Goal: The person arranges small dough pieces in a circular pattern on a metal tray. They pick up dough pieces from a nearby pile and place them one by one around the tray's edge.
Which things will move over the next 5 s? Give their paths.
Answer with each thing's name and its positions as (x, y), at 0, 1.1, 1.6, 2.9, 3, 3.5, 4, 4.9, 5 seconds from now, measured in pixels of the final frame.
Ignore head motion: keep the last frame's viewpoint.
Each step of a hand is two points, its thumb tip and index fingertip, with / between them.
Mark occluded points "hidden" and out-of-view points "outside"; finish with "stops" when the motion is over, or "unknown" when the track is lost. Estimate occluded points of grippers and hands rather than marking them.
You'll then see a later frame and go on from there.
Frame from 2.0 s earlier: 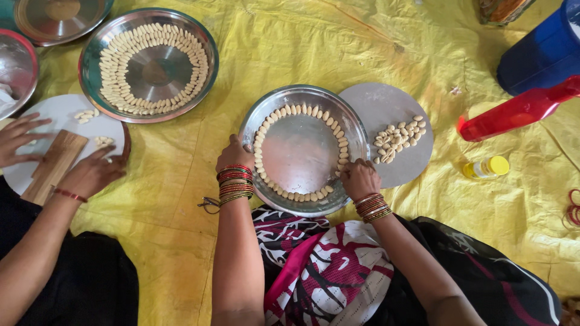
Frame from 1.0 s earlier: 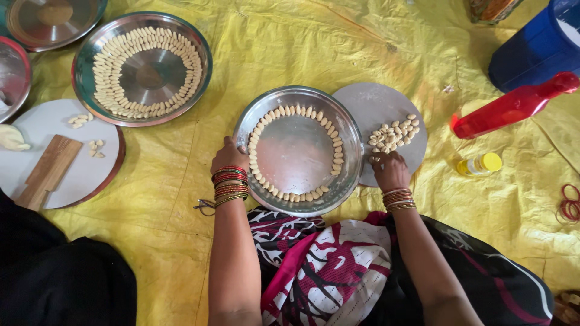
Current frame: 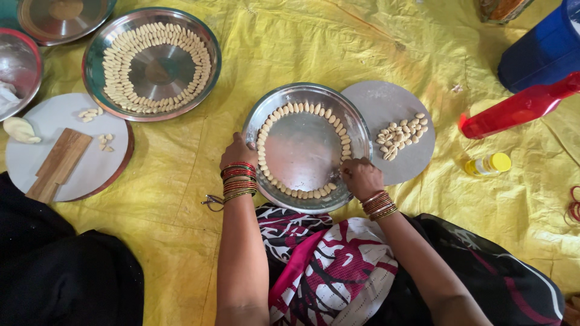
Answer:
small oval dough piece: hidden hidden hidden (385, 150) (379, 153) (336, 180) stops
right hand: (344, 174)/(345, 171) (339, 177)/(338, 173) (391, 162)/(394, 160) (385, 155)/(390, 146) (379, 156)/(380, 148) (340, 182)/(336, 176) (345, 180)/(337, 176) (388, 161)/(395, 160) (388, 160)/(394, 154)

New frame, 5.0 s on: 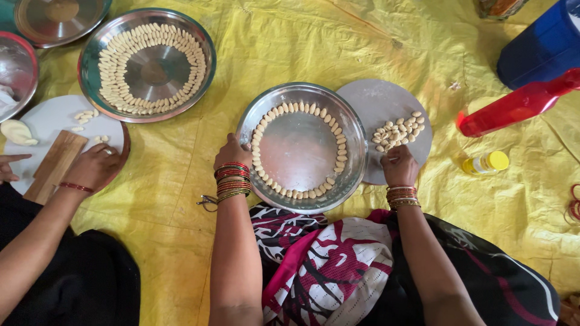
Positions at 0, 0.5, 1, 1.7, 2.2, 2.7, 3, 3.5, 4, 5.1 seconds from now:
small oval dough piece: (386, 155) (335, 170) (335, 174) (335, 176) (335, 176) (335, 176) (335, 176) hidden hidden hidden
small oval dough piece: hidden hidden hidden hidden (378, 150) (375, 151) (350, 160) (338, 172) (337, 174) hidden
right hand: (383, 158)/(389, 152) (339, 171)/(339, 168) (340, 172)/(339, 173) (382, 157)/(385, 146) (377, 156)/(379, 150) (374, 154)/(378, 150) (353, 163)/(353, 158) (340, 175)/(343, 173) (348, 159)/(352, 158) (388, 154)/(393, 149)

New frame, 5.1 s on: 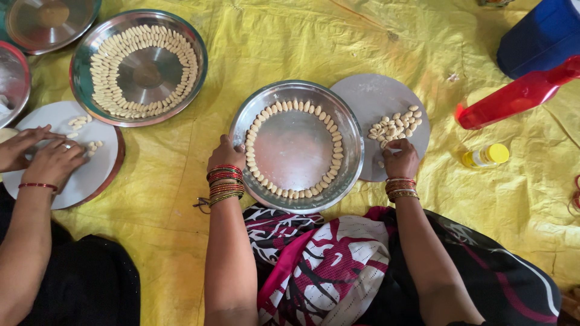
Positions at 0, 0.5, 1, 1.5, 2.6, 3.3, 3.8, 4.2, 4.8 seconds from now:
small oval dough piece: hidden (384, 146) (366, 151) (326, 187) stops
small oval dough piece: hidden hidden hidden hidden hidden (376, 138) (333, 178) (332, 184) (331, 185)
right hand: (385, 151)/(390, 146) (382, 151)/(387, 143) (363, 156)/(364, 148) (328, 190)/(325, 186) (385, 147)/(386, 137) (374, 140)/(374, 134) (336, 181)/(333, 176) (331, 187)/(332, 182) (338, 180)/(333, 178)

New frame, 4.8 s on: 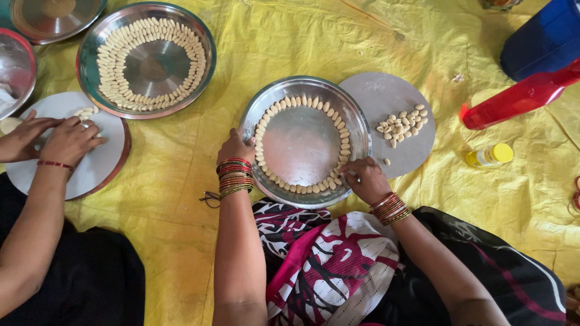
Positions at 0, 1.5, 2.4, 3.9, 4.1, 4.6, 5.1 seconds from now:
small oval dough piece: hidden hidden hidden (401, 141) (405, 142) (348, 167) (347, 174)
right hand: (345, 175)/(341, 172) (353, 165)/(351, 160) (376, 151)/(373, 146) (398, 146)/(401, 147) (402, 145)/(404, 145) (356, 168)/(355, 166) (355, 178)/(353, 174)

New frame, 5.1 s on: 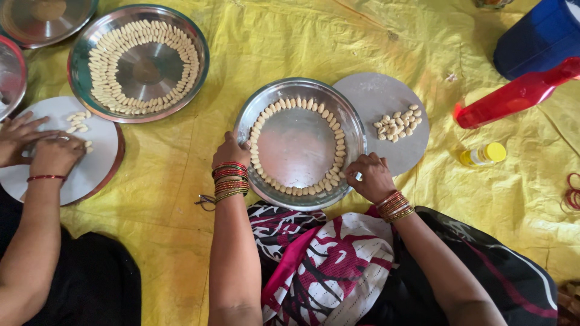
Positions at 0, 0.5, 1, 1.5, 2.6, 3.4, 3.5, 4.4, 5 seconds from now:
small oval dough piece: hidden hidden hidden hidden (382, 134) (350, 160) (345, 166) stops
right hand: (350, 179)/(349, 175) (352, 182)/(350, 178) (360, 178)/(349, 177) (365, 175)/(349, 176) (387, 149)/(386, 137) (355, 164)/(347, 155) (351, 169)/(340, 162) (383, 119)/(376, 118) (378, 131)/(377, 125)

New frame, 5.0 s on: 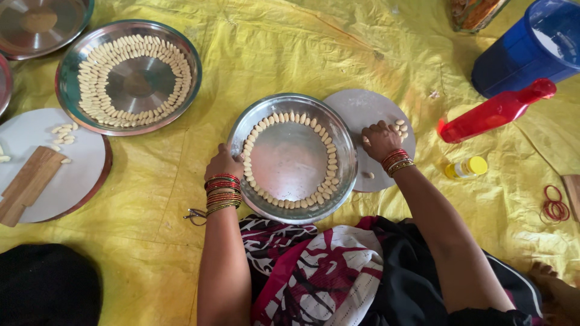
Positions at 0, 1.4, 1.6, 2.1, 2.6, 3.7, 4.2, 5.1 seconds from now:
small oval dough piece: (366, 139) (337, 176) (336, 175) (337, 175) (337, 175) hidden hidden hidden
small oval dough piece: hidden hidden hidden (370, 142) (344, 156) (337, 171) stops
right hand: (366, 145)/(365, 139) (342, 179)/(338, 175) (342, 177)/(340, 173) (369, 145)/(369, 139) (349, 159)/(343, 153) (387, 149)/(384, 142) (376, 153)/(377, 147) (381, 150)/(384, 145)

